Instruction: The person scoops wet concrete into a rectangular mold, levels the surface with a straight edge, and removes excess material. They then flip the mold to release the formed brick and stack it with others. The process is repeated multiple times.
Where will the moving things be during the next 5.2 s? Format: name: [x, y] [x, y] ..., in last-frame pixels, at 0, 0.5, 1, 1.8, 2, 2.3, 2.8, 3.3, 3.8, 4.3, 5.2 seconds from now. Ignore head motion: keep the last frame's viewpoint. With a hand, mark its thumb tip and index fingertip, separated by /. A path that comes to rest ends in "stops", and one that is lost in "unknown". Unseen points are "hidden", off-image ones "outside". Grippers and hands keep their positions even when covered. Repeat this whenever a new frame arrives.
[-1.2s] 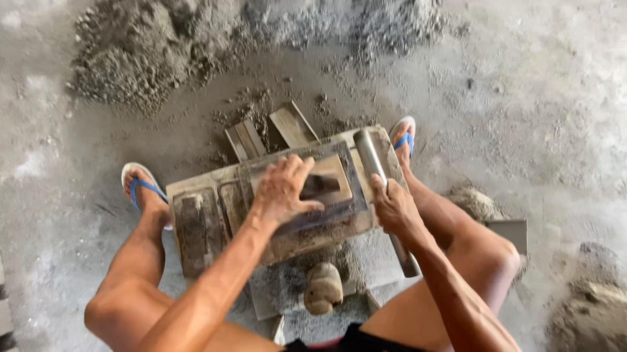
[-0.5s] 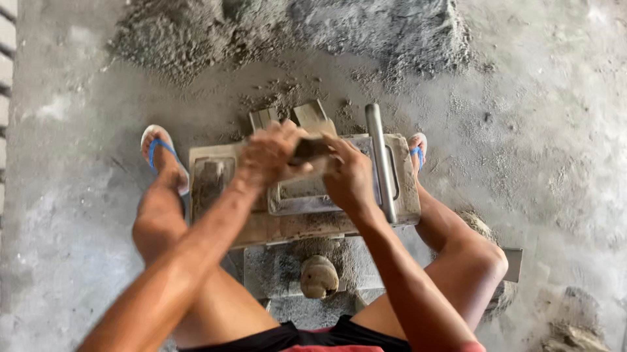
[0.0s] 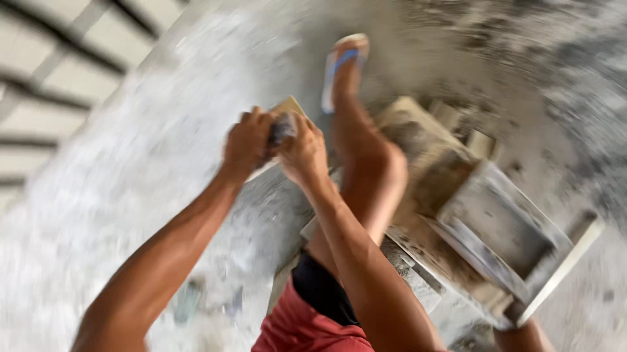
flat metal scraper: outside outside outside outside outside outside outside outside [614, 303] [559, 198] outside
left hand: [281, 155]/[278, 122] [356, 104]/[349, 82] [482, 253]/[505, 224] outside outside outside outside [617, 307]/[621, 291] [484, 180]/[499, 163] [476, 135]/[491, 118] [492, 175]/[508, 159]
right hand: [294, 143]/[294, 118] [397, 143]/[401, 120] [526, 237]/[549, 227] outside outside outside outside outside [529, 284]/[536, 291] [482, 200]/[519, 198] [564, 242]/[578, 238]

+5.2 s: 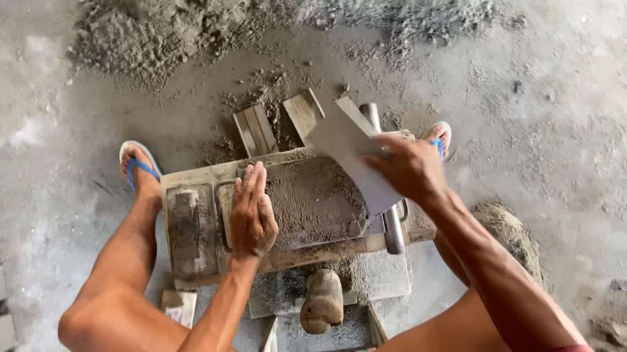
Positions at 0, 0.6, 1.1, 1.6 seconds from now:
flat metal scraper: [355, 156] [308, 185] [345, 202] [393, 190]
left hand: [265, 200]/[266, 171] [204, 215]/[208, 181] [267, 194]/[263, 166] [271, 193]/[264, 166]
right hand: [369, 166]/[376, 147] [307, 197]/[328, 191] [347, 209]/[377, 177] [388, 196]/[409, 186]

